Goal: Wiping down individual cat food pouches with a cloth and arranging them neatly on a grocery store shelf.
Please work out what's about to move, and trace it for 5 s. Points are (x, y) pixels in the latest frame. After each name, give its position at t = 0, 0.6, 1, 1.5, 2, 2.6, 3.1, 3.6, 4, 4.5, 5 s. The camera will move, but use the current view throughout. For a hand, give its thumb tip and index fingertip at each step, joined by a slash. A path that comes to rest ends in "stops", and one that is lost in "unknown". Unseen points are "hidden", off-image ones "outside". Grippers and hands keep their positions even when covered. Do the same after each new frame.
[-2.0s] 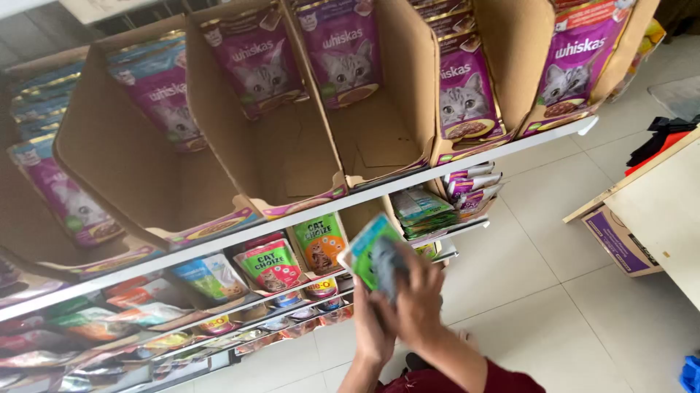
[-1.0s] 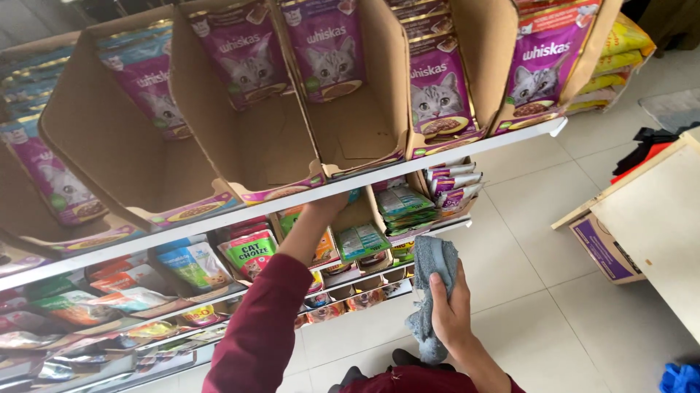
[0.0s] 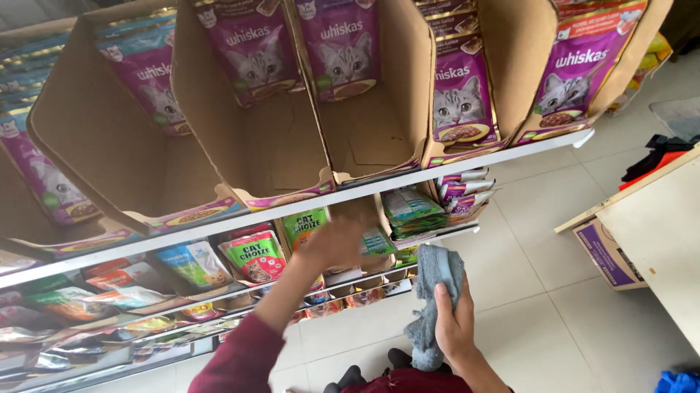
grey-blue cloth: (434, 297) (407, 264) (364, 282) (346, 295) (347, 307) (338, 305) (337, 313) (335, 288) (411, 320) (374, 303) (363, 304)
green and teal Cat Choize pouch: (375, 242) (363, 259) (335, 262) (367, 269) (347, 270) (349, 270) (339, 267) (341, 257) (359, 292) (351, 315) (344, 318)
left hand: (385, 262)/(372, 220) (351, 255)/(340, 258) (306, 261)/(346, 248) (325, 283)/(358, 274) (315, 287)/(353, 269) (309, 289)/(346, 270) (298, 288)/(338, 265) (292, 291)/(339, 263) (359, 299)/(339, 269) (331, 289)/(365, 278) (326, 285)/(355, 270)
right hand: (440, 286)/(441, 263) (384, 276)/(395, 246) (350, 305)/(364, 278) (338, 316)/(342, 298) (346, 323)/(351, 299) (335, 317)/(337, 291) (332, 318)/(337, 282) (329, 297)/(333, 274) (389, 271)/(379, 257) (362, 256)/(358, 240) (351, 256)/(352, 226)

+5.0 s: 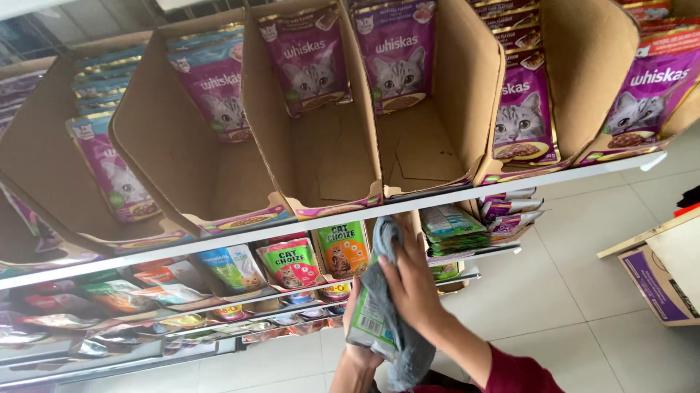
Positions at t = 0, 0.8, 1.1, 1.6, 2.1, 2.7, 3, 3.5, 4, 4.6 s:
grey-blue cloth: (394, 306) (353, 320) (382, 293) (412, 308) (428, 307) (442, 297) (431, 321) (438, 325) (429, 329) (431, 324)
green and teal Cat Choize pouch: (372, 319) (387, 276) (367, 309) (387, 255) (341, 268) (394, 284) (375, 228) (382, 212) (382, 212) hidden
left hand: (354, 284)/(384, 271) (353, 293)/(353, 263) (361, 285)/(387, 268) (371, 273)/(344, 243) (327, 266)/(344, 251) (403, 295)/(400, 285) (375, 219)/(367, 214) (386, 192)/(383, 192) (387, 228)/(385, 229) (441, 231)/(425, 211)
right hand: (384, 257)/(386, 227) (353, 351)/(355, 330) (374, 271)/(377, 241) (408, 293)/(407, 281) (427, 301)/(429, 283) (430, 260)/(424, 253) (424, 309)/(419, 309) (429, 319)/(426, 315) (422, 324)/(420, 321) (423, 326)/(421, 321)

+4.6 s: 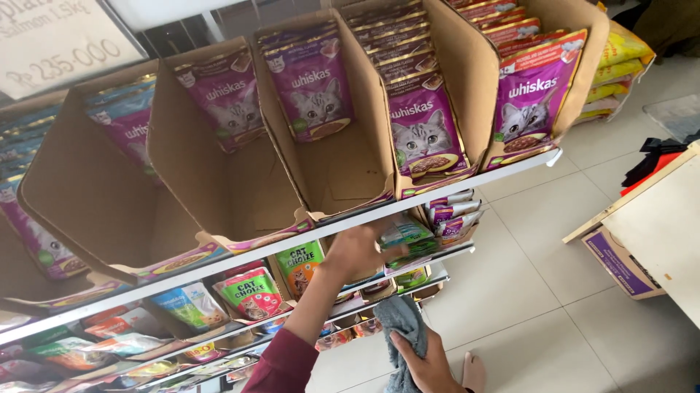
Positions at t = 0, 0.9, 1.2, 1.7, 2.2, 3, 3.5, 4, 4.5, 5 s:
grey-blue cloth: (402, 333) (404, 337) (404, 336) (420, 279) (392, 315) (346, 305) (357, 314) (379, 314) (402, 294) (385, 323)
green and teal Cat Choize pouch: (406, 233) (400, 233) (395, 228) (370, 280) (373, 330) (345, 271) (335, 276) (347, 286) (363, 286) (360, 311)
left hand: (397, 241)/(382, 223) (381, 258)/(386, 251) (374, 239)/(378, 232) (340, 261)/(353, 251) (345, 309)/(388, 294) (308, 289)/(353, 267) (312, 283)/(356, 259) (320, 285)/(360, 260) (365, 287)/(361, 260) (347, 300)/(372, 281)
right hand: (395, 336)/(394, 331) (395, 338)/(392, 333) (396, 338)/(393, 329) (399, 292)/(397, 280) (358, 267)/(366, 232) (333, 353)/(337, 311) (336, 288)/(349, 245) (349, 264)/(358, 230) (408, 261)/(393, 252) (372, 274)/(361, 278)

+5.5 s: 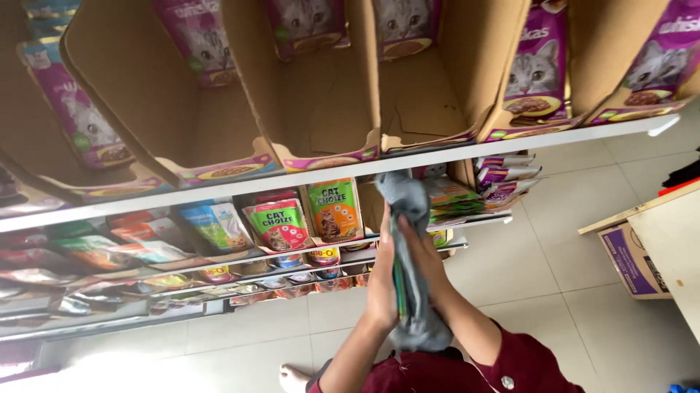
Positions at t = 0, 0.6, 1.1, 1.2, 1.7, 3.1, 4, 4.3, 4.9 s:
grey-blue cloth: (411, 262) (421, 276) (422, 302) (422, 292) (384, 249) (436, 285) (408, 311) (407, 312) (497, 261)
green and teal Cat Choize pouch: (398, 278) (405, 237) (386, 234) (376, 245) (396, 238) (373, 178) hidden hidden hidden
green and orange Cat Choize pouch: (448, 192) (448, 192) (448, 192) (448, 192) (448, 192) (448, 192) (448, 192) (454, 190) (415, 211)
left hand: (385, 239)/(391, 209) (403, 245)/(387, 204) (374, 223)/(338, 191) (375, 238)/(375, 222) (348, 232)/(377, 220) (363, 152)/(364, 151) (453, 195)/(432, 193) (444, 183)/(435, 176) (372, 172)/(384, 169)
right hand: (406, 238)/(396, 228) (418, 228)/(393, 222) (400, 275)/(401, 258) (402, 271)/(404, 251) (369, 296)/(373, 259) (453, 257)/(439, 252) (394, 289)/(392, 299) (394, 291)/(390, 299) (475, 276)/(475, 258)

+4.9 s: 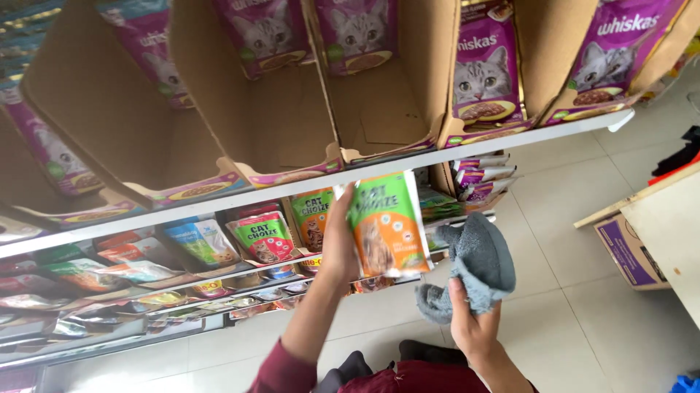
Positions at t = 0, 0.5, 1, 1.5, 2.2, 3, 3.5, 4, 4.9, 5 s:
grey-blue cloth: (476, 267) (378, 284) (380, 273) (408, 288) (390, 267) (414, 273) (408, 311) (412, 251) (385, 317) (395, 304)
green and orange Cat Choize pouch: (386, 225) (361, 250) (348, 267) (383, 302) (377, 283) (370, 259) (345, 262) (379, 301) (349, 264) (361, 253)
left hand: (347, 189)/(360, 184) (324, 254)/(379, 243) (333, 264)/(365, 242) (417, 321)/(411, 291) (345, 276)/(398, 264) (386, 276)/(383, 243) (333, 253)/(297, 229) (371, 284)/(385, 253) (347, 256)/(333, 221) (353, 252)/(337, 214)
right hand: (455, 284)/(454, 266) (357, 336)/(359, 298) (363, 294)/(378, 253) (394, 254)/(394, 241) (369, 323)/(378, 277) (397, 297)/(388, 268) (422, 282)/(401, 282) (401, 246)/(395, 250) (359, 315)/(363, 273) (376, 290)/(373, 268)

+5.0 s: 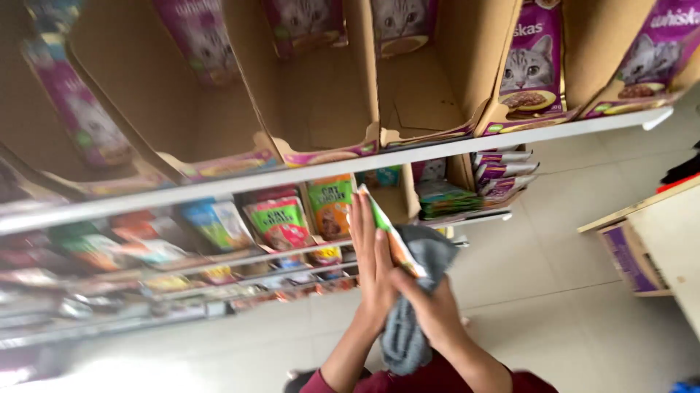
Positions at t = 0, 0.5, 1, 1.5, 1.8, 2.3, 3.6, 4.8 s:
grey-blue cloth: (416, 289) (419, 294) (432, 318) (433, 318) (433, 316) (420, 318) (446, 308) (400, 251)
green and orange Cat Choize pouch: (392, 235) (372, 232) (384, 185) (393, 176) (389, 178) (380, 180) stops
green and teal Cat Choize pouch: (444, 194) (444, 194) (444, 194) (444, 194) (444, 194) (444, 194) (460, 174) (386, 216)
left hand: (380, 234)/(364, 197) (359, 219)/(340, 198) (372, 171)/(364, 162) (371, 172)/(373, 160) (367, 166)/(369, 154) (440, 204)/(454, 190) (436, 172)/(427, 167) (367, 228)/(389, 212)
right hand: (398, 274)/(394, 253) (398, 257)/(399, 248) (419, 293)/(416, 294) (417, 297)/(415, 301) (418, 296)/(417, 298) (405, 299)/(403, 303) (439, 294)/(437, 288) (378, 295)/(388, 239)

